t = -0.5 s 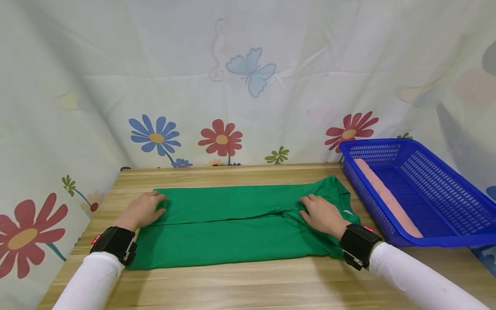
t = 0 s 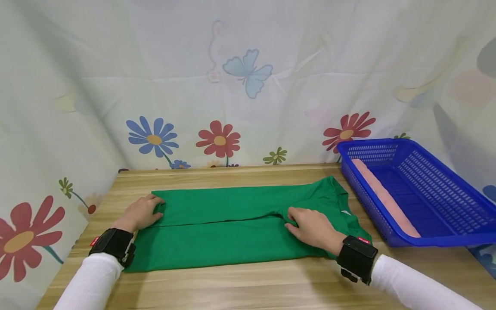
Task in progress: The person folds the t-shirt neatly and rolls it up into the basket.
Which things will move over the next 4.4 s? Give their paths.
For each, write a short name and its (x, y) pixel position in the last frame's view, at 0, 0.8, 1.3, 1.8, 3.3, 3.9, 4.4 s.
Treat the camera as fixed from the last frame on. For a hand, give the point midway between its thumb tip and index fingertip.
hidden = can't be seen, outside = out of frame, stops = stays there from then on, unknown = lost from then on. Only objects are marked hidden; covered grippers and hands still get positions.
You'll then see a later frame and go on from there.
green t-shirt: (244, 224) (244, 223) (246, 222) (246, 219) (248, 212) stops
left hand: (170, 206) (173, 206) (195, 209) (195, 211) (235, 217) (237, 216) (242, 217)
right hand: (294, 223) (293, 209) (304, 205) (301, 198) (289, 191) (287, 190) (282, 189)

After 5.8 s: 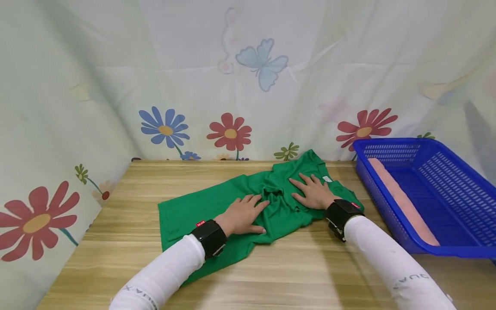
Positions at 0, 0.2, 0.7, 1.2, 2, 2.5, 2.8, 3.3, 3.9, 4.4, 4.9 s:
left hand: (270, 214) (272, 213) (271, 211) (275, 219) (291, 221) (296, 215) (293, 215) (258, 233) unknown
right hand: (294, 186) (292, 186) (296, 183) (303, 180) (296, 182) (293, 182) (294, 179) (284, 188) (280, 194) (280, 194) (276, 195)

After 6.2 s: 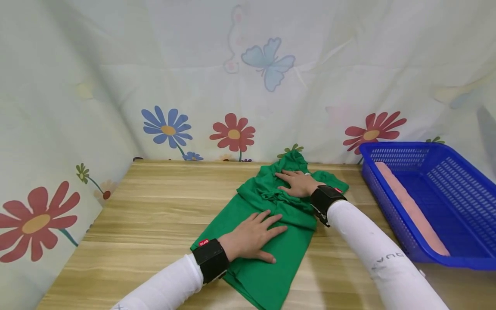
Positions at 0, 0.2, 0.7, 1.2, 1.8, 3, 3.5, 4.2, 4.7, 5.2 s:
green t-shirt: (277, 215) (277, 216) (276, 215) (275, 215) (271, 220) (290, 219) (294, 216) stops
right hand: (281, 180) (278, 181) (269, 182) (273, 184) (280, 216) (301, 219) (305, 211) (306, 208) (313, 234) (312, 233)

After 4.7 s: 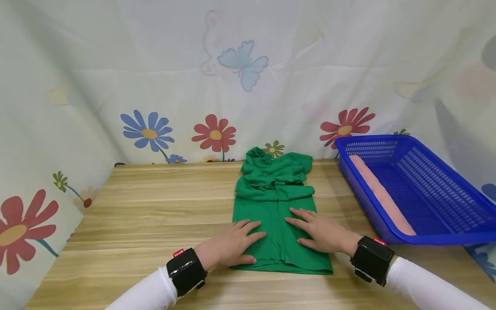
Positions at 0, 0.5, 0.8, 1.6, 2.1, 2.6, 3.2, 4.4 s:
left hand: (265, 243) (265, 241) (263, 243) (249, 256) (249, 253) (247, 249) (251, 236) (253, 210)
right hand: (294, 227) (294, 225) (295, 228) (315, 260) (316, 253) (319, 250) (318, 229) (305, 208)

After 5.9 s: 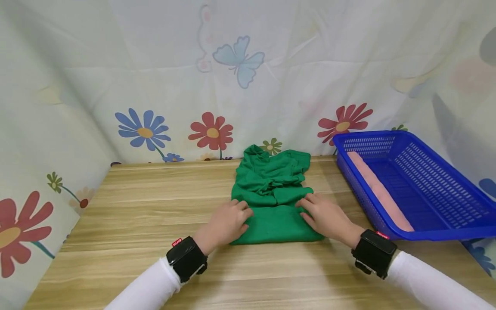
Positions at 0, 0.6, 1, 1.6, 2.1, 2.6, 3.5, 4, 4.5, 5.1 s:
left hand: (254, 219) (257, 238) (257, 231) (253, 231) (254, 227) (256, 226) (256, 231) (254, 232) (256, 224) (257, 235)
right hand: (300, 210) (297, 238) (299, 233) (299, 233) (299, 227) (298, 226) (298, 230) (299, 229) (298, 219) (296, 232)

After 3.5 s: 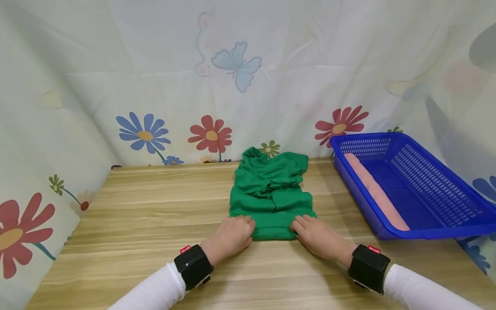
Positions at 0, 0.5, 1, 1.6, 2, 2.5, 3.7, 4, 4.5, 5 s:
left hand: (254, 231) (253, 233) (254, 225) (256, 236) (254, 230) (253, 225) (256, 227) (256, 225) (256, 221) (256, 219)
right hand: (296, 230) (297, 229) (296, 220) (294, 232) (295, 228) (296, 224) (295, 227) (296, 225) (296, 222) (298, 218)

